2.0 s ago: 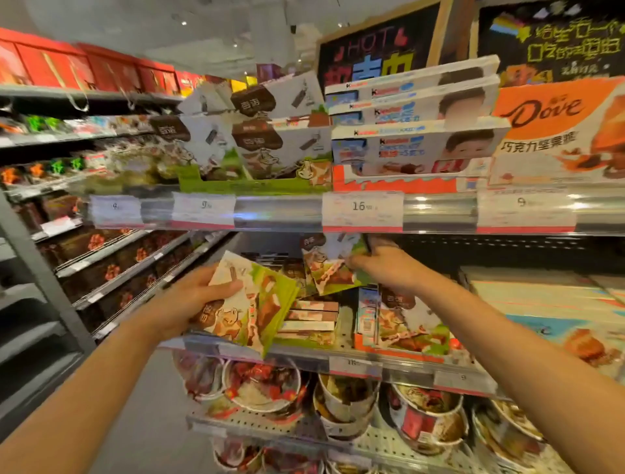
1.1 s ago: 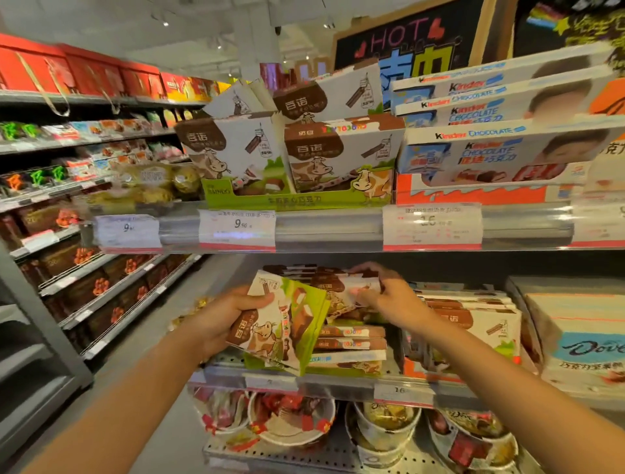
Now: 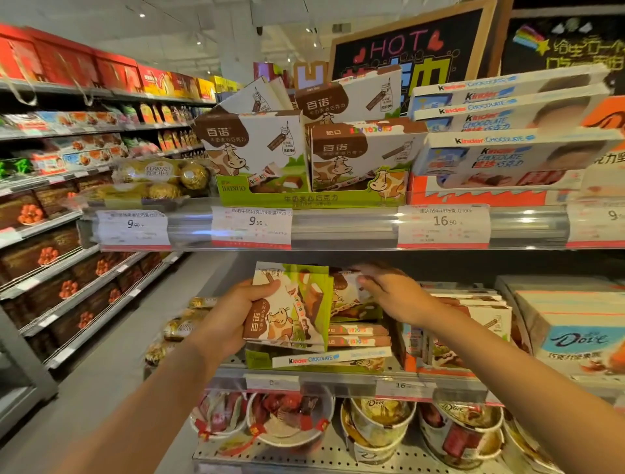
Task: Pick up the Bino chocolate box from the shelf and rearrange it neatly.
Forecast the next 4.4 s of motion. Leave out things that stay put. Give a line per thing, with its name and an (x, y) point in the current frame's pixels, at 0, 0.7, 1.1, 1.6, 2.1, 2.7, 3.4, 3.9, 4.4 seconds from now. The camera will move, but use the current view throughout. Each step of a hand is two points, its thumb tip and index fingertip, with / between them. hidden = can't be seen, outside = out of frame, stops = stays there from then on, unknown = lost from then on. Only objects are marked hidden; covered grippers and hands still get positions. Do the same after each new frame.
bunch of Bino cow-print chocolate boxes: (287, 307) (294, 304) (294, 307) (315, 299) (335, 278) (298, 280) (287, 283) (283, 289) (290, 291)
left hand: (283, 287)/(290, 284) (289, 283)/(292, 285) (291, 288)/(295, 284) (310, 286)/(310, 270) (267, 320)/(264, 289) (275, 331)/(268, 315) (275, 330)/(261, 272) (274, 329)/(275, 261) (268, 326)/(267, 268)
right hand: (358, 274)/(346, 265) (359, 275)/(348, 265) (359, 284)/(345, 270) (324, 285)/(319, 261) (350, 253)/(350, 239) (313, 261)/(317, 247) (312, 295)/(305, 253) (299, 275)/(294, 287) (322, 276)/(315, 251)

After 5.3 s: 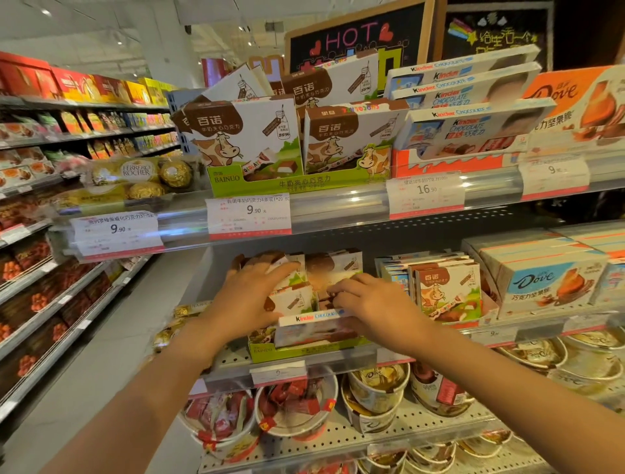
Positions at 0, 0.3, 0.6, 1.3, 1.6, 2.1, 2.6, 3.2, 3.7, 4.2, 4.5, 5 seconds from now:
white Kinder chocolate box: (327, 316) (329, 338) (326, 334) (342, 290) (390, 262) (483, 230) (493, 234) (462, 261) (448, 281) (453, 301) stops
pair of Bino cow-print chocolate boxes: (447, 292) (447, 292) (447, 292) (447, 292) (447, 292) (447, 292) (467, 293) (490, 294) (474, 309) (466, 302) (440, 292) (408, 245)
left hand: (288, 310)/(300, 256) (291, 321)/(296, 247) (294, 320)/(291, 255) (299, 325)/(294, 265) (313, 316)/(310, 261) (422, 287)/(403, 265) (458, 302)/(432, 277) (467, 306)/(465, 294) (450, 330)/(459, 310) (461, 311)/(432, 295) (426, 298)/(412, 278) (361, 335)/(319, 277)
right hand: (346, 333)/(337, 311) (345, 335)/(339, 323) (347, 333)/(353, 326) (366, 286)/(362, 276) (407, 261)/(406, 245) (501, 235)/(507, 221) (511, 237)/(516, 220) (457, 251)/(436, 230) (442, 275)/(433, 255) (444, 253)/(426, 257) (439, 298)/(406, 265) (410, 250)/(396, 216)

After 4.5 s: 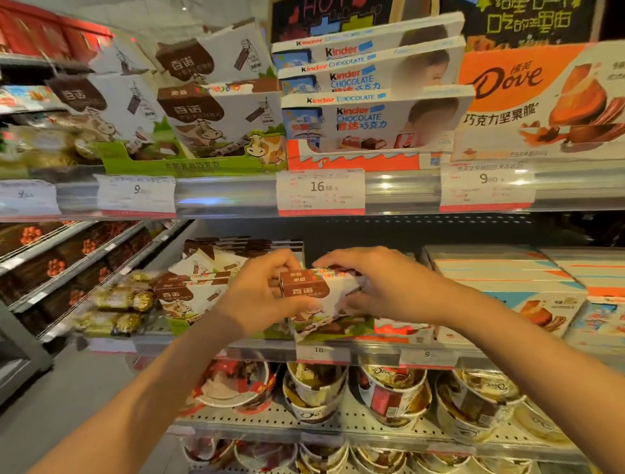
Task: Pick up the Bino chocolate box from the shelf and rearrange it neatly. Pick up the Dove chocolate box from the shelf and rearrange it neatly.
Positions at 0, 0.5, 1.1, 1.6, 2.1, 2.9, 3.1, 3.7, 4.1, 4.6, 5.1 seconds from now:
pair of Bino cow-print chocolate boxes: (325, 302) (315, 245) (262, 263) (258, 277) (257, 287) (269, 284) stops
white Kinder chocolate box: (601, 324) (601, 324) (601, 324) (601, 324) (601, 324) (601, 324) (601, 324) outside outside (595, 275) (435, 249)
left hand: (319, 305)/(306, 282) (256, 330)/(247, 264) (253, 326)/(238, 248) (243, 332)/(251, 243) (245, 332)/(260, 267) (457, 300)/(440, 276) (525, 305)/(510, 281) (536, 306)/(530, 273) (524, 302)/(517, 273) (472, 314)/(456, 253) (401, 321)/(377, 279)
right hand: (332, 307)/(305, 266) (325, 251)/(318, 212) (282, 267)/(262, 234) (277, 282)/(269, 257) (258, 300)/(263, 259) (535, 274)/(520, 265) (607, 291)/(603, 279) outside/(619, 285) outside/(621, 223) (588, 265)/(561, 240) (426, 233)/(412, 205)

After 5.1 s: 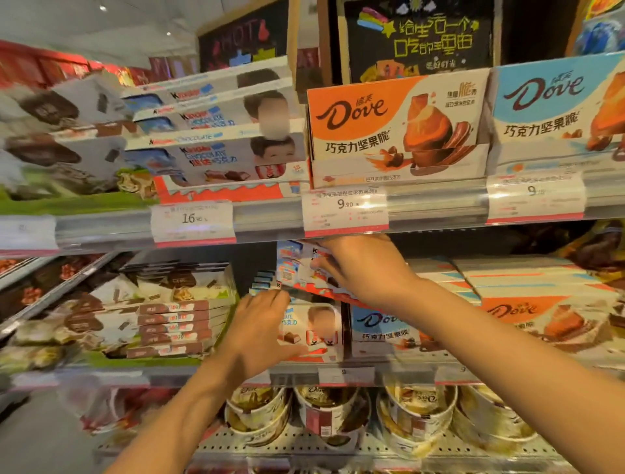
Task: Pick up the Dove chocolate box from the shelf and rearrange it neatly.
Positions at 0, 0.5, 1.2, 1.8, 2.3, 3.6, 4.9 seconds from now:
white Kinder chocolate box: (322, 271) (259, 284) (312, 301) stops
blue Dove chocolate box: (405, 330) (405, 330) (405, 330) (420, 325) (430, 298) outside (585, 298)
orange Dove chocolate box: (542, 324) (542, 324) (542, 324) (542, 324) (542, 324) (567, 316) (464, 312)
left hand: (312, 341)/(293, 299) (290, 359)/(284, 328) (329, 322)/(324, 298) (439, 327)/(427, 290) (452, 300)/(448, 271) (526, 306)/(510, 279) (399, 311)/(402, 289)
right hand: (312, 256)/(301, 229) (262, 275)/(253, 258) (351, 269)/(334, 252) (532, 278)/(516, 287) (543, 300)/(518, 244) outside (590, 287)/(597, 268)

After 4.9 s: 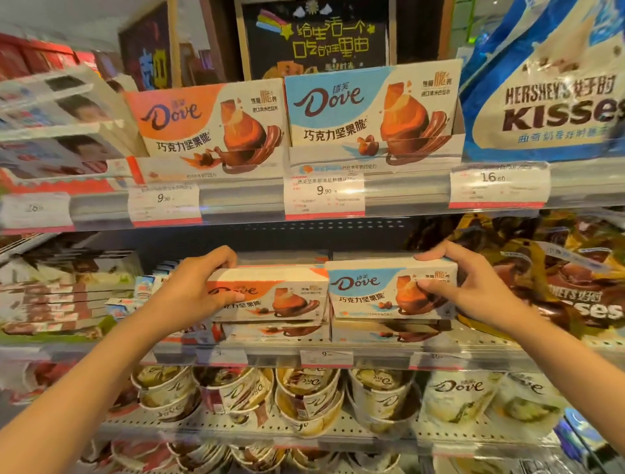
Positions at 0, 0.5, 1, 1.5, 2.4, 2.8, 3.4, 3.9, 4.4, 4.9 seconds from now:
blue Dove chocolate box: (393, 289) (387, 313) (380, 315) (380, 315) (380, 315) (380, 315) hidden hidden hidden hidden
orange Dove chocolate box: (269, 298) (275, 316) (270, 314) stops
blue Dove chocolate box: hidden (280, 265) (280, 265) (274, 263) (338, 244) (388, 275) (388, 311) (388, 311) (391, 316) (392, 319)
left hand: (244, 297)/(238, 277) (257, 318)/(253, 287) (298, 301)/(293, 276) (291, 308)/(290, 282) (313, 297)/(313, 267) (330, 302)/(348, 275) (342, 297)/(347, 296) (343, 291)/(356, 264) (341, 301)/(351, 271) (340, 305)/(347, 269)
right hand: (418, 280)/(416, 263) (415, 308)/(412, 290) (320, 264)/(314, 260) (298, 275)/(304, 275) (403, 235)/(393, 217) (445, 262)/(435, 246) (419, 299)/(416, 276) (420, 297)/(417, 278) (416, 296)/(413, 285) (399, 260)/(393, 256)

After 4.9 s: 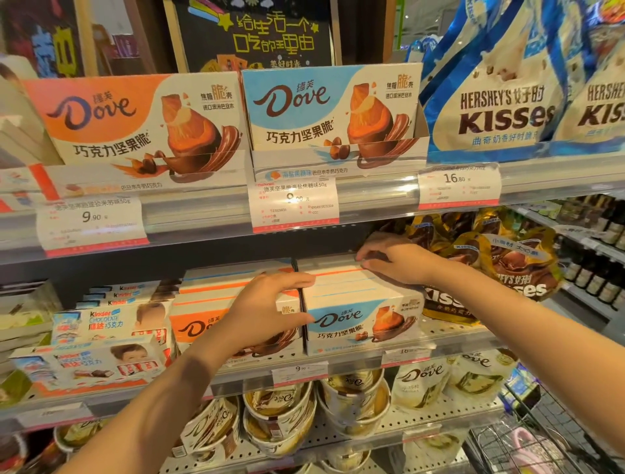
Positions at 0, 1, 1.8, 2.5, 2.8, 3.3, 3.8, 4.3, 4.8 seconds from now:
orange Dove chocolate box: (342, 266) (343, 250) (213, 284) (236, 280) stops
blue Dove chocolate box: hidden hidden hidden (245, 268) (245, 268) (240, 269) (277, 239) (344, 246) (354, 264)
left hand: (312, 315)/(314, 276) (262, 323)/(251, 277) (219, 335)/(150, 255) (259, 332)/(239, 275) (257, 328)/(239, 279) (261, 330)/(240, 283) (266, 330)/(242, 282) (327, 324)/(317, 280) (322, 320)/(302, 256)
right hand: (363, 261)/(357, 257) (368, 232)/(359, 212) (227, 266)/(208, 252) (273, 257)/(263, 256) (268, 265)/(265, 263) (258, 267)/(260, 264) (337, 235)/(336, 233) (392, 236)/(376, 214) (385, 252)/(369, 238)

